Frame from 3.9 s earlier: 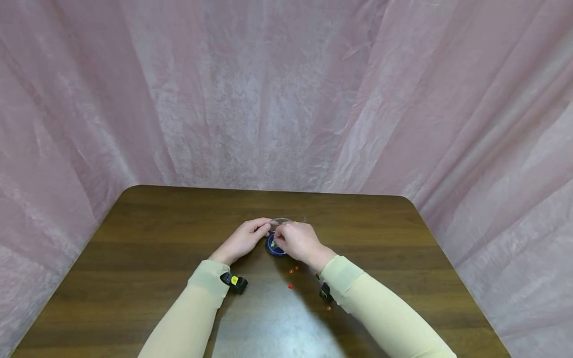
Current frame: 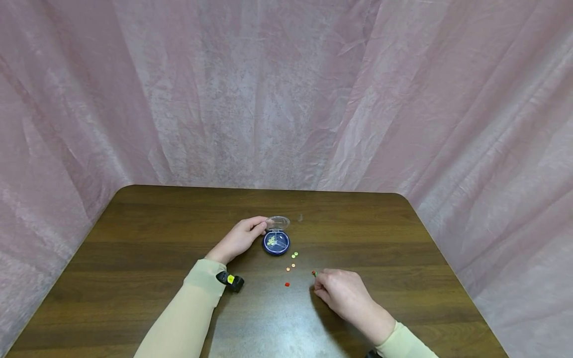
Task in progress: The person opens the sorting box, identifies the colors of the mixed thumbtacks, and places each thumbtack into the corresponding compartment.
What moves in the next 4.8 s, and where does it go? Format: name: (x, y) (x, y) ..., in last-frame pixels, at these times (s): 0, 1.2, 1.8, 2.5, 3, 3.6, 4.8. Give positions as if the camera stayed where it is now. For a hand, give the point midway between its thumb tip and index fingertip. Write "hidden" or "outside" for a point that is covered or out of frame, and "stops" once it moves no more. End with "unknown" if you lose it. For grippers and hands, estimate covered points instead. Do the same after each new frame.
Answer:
orange thumbtack: (314, 289) (319, 254) (298, 240) (283, 235) hidden hidden hidden
right hand: (317, 291) (316, 258) (297, 242) (283, 236) (282, 238) (308, 267) (316, 270)

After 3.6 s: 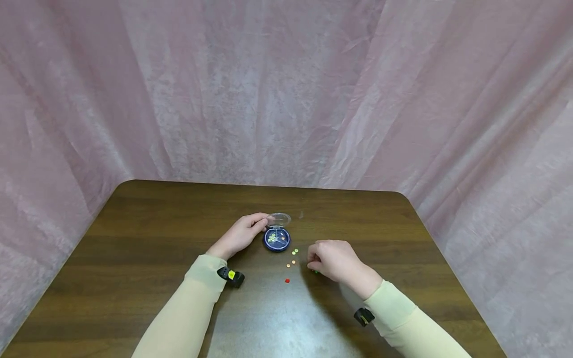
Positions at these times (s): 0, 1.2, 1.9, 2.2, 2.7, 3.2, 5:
orange thumbtack: hidden hidden (316, 265) (317, 265) (316, 265) (305, 258) (284, 234)
right hand: (309, 264) (317, 268) (315, 263) (317, 262) (317, 265) (303, 258) (282, 233)

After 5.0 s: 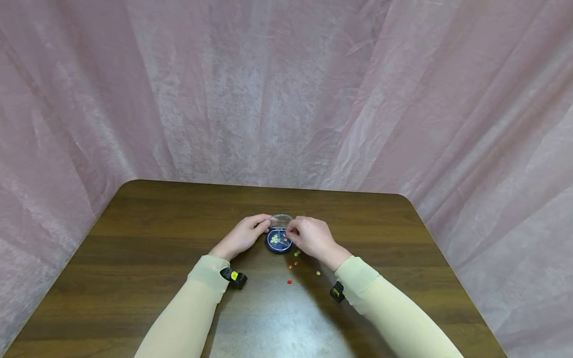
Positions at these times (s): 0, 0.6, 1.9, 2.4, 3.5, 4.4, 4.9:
orange thumbtack: (295, 264) (295, 264) (295, 264) (295, 263) (296, 249) (296, 249) (293, 236)
right hand: (285, 234) (282, 236) (295, 262) (295, 263) (293, 251) (296, 250) (292, 236)

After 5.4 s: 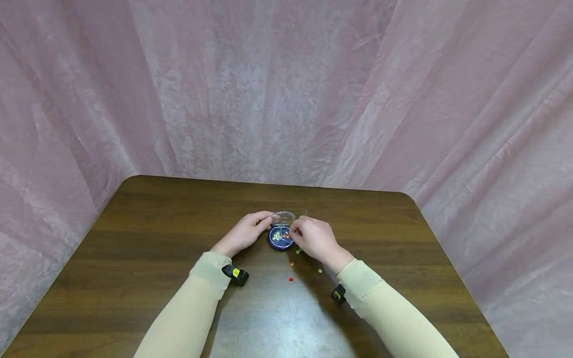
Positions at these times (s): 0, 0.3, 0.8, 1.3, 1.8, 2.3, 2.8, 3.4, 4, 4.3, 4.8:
orange thumbtack: (292, 265) (292, 265) (292, 265) (292, 265) (291, 265) (292, 264) (290, 264) (292, 249) (315, 237) (317, 238) (293, 232)
right hand: (289, 234) (289, 235) (292, 240) (290, 263) (290, 265) (292, 263) (288, 264) (292, 251) (314, 242) (315, 243) (291, 233)

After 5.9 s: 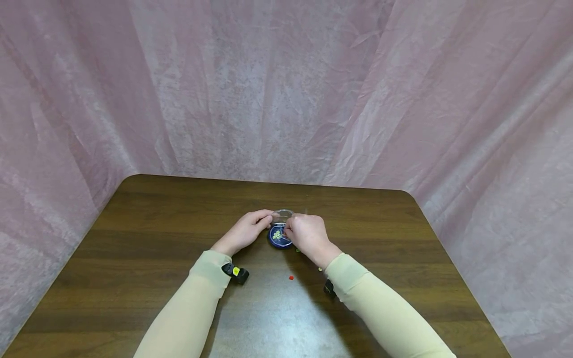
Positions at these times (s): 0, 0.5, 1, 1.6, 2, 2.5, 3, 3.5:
right hand: (286, 230) (291, 231) (292, 260) (290, 275) (291, 276) (295, 271) stops

